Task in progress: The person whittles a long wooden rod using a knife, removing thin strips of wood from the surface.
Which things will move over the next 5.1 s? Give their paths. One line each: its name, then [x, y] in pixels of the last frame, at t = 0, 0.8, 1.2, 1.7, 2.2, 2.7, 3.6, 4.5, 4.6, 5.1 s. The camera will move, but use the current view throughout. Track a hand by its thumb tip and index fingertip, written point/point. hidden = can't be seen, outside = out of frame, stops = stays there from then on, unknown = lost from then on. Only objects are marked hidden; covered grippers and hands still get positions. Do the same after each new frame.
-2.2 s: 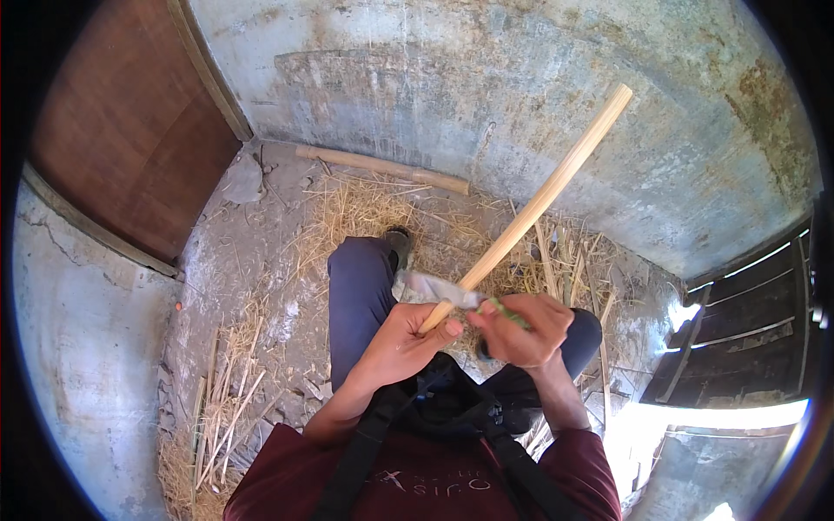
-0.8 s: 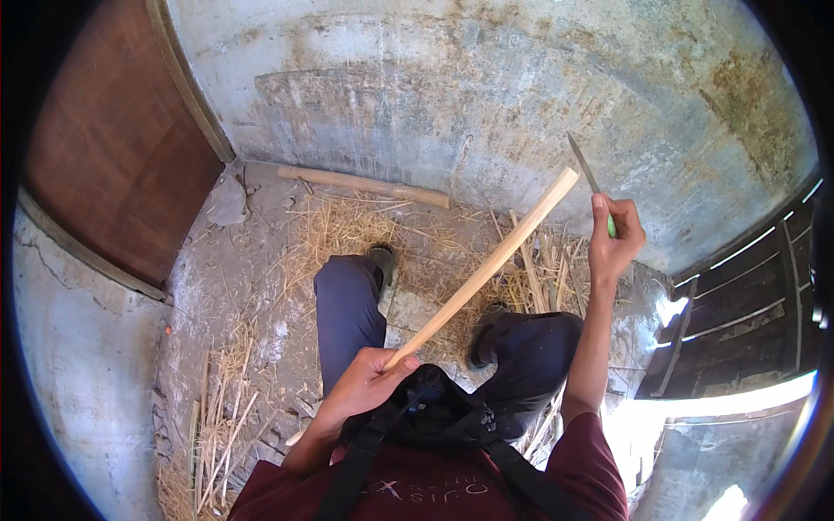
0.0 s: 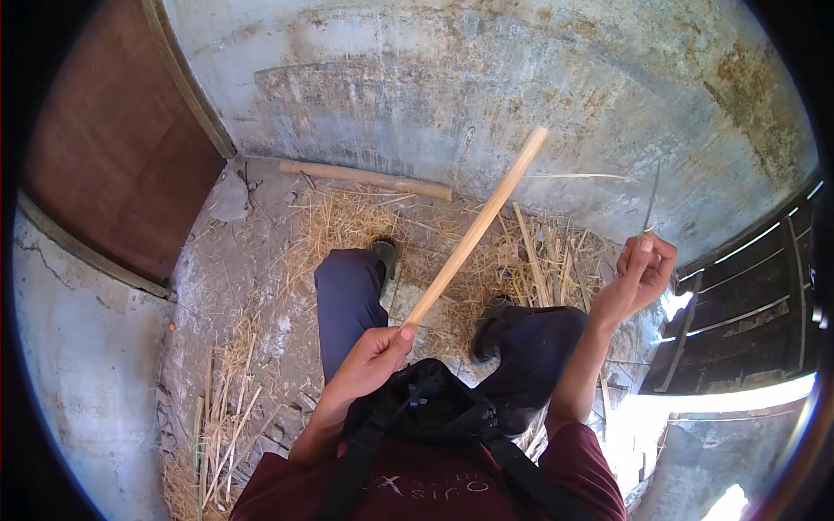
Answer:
long pale wooden rod: [463, 251] [488, 243] [492, 242] [487, 245] [493, 245] [496, 260] [497, 251] [488, 266] [487, 268] [487, 254]
knife with green handle: [649, 219] [447, 312] [454, 299] [465, 289] [487, 269] [544, 213] [481, 273] [567, 190] [578, 194] [465, 277]
left hand: [409, 328]/[395, 362] [437, 324]/[443, 329] [439, 325]/[443, 336] [438, 321]/[432, 341] [442, 325]/[433, 344] [440, 331]/[429, 341] [439, 331]/[427, 337] [429, 342]/[420, 347] [429, 343]/[420, 347] [436, 333]/[430, 345]
right hand: [649, 239]/[644, 239] [450, 332]/[472, 318] [456, 322]/[476, 310] [469, 308]/[488, 298] [495, 288]/[517, 283] [539, 242]/[557, 243] [489, 292]/[506, 281] [569, 212]/[588, 222] [568, 213]/[586, 222] [478, 295]/[491, 278]

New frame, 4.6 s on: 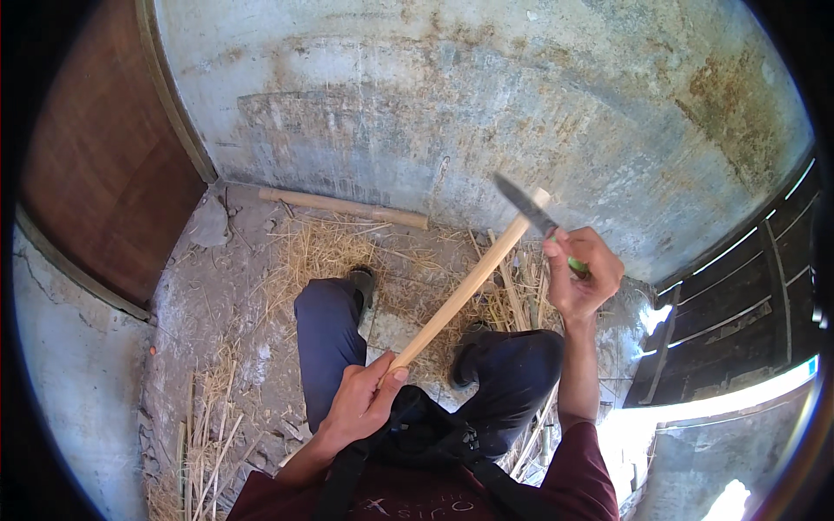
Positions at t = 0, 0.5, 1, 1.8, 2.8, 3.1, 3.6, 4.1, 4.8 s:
knife with green handle: [543, 223] [437, 306] [438, 317] [440, 327] [425, 335] stops
left hand: [405, 370]/[397, 374] [411, 360]/[406, 372] [418, 347]/[424, 352] [418, 344]/[414, 347] [424, 352]/[424, 352] [424, 349]/[422, 360] [423, 350]/[415, 363] [420, 351]/[421, 350] [420, 348]/[401, 373]
right hand: [534, 242]/[552, 250] [450, 323]/[461, 307] [442, 338]/[461, 326] [442, 342]/[464, 334] [430, 353]/[446, 340] [428, 357]/[446, 349] stops

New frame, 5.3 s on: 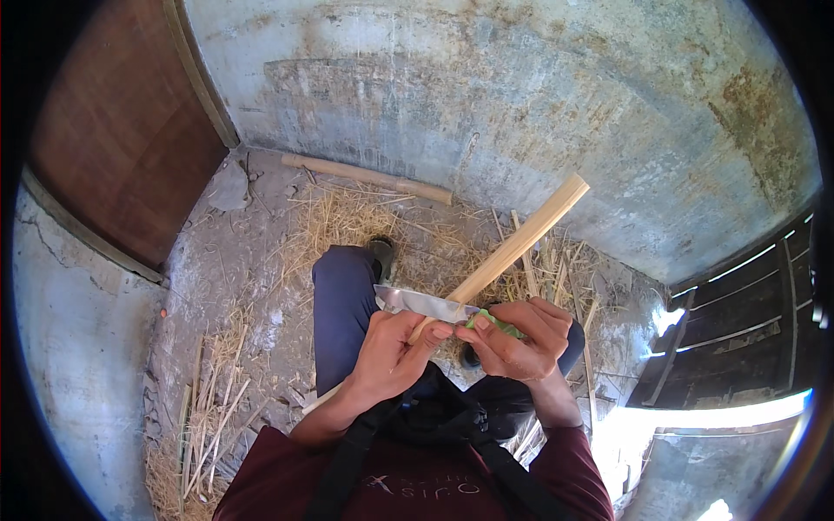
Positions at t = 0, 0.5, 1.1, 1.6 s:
long pale wooden rod: [482, 277] [493, 283] [473, 294] [462, 296]
knife with green handle: [451, 311] [460, 315] [503, 292] [527, 270]
left hand: [451, 327]/[438, 338] [456, 329]/[445, 334] [447, 329]/[424, 340] [438, 330]/[415, 348]
right hand: [456, 329]/[475, 323] [467, 332]/[491, 328] [495, 310]/[523, 308] [526, 289]/[554, 293]

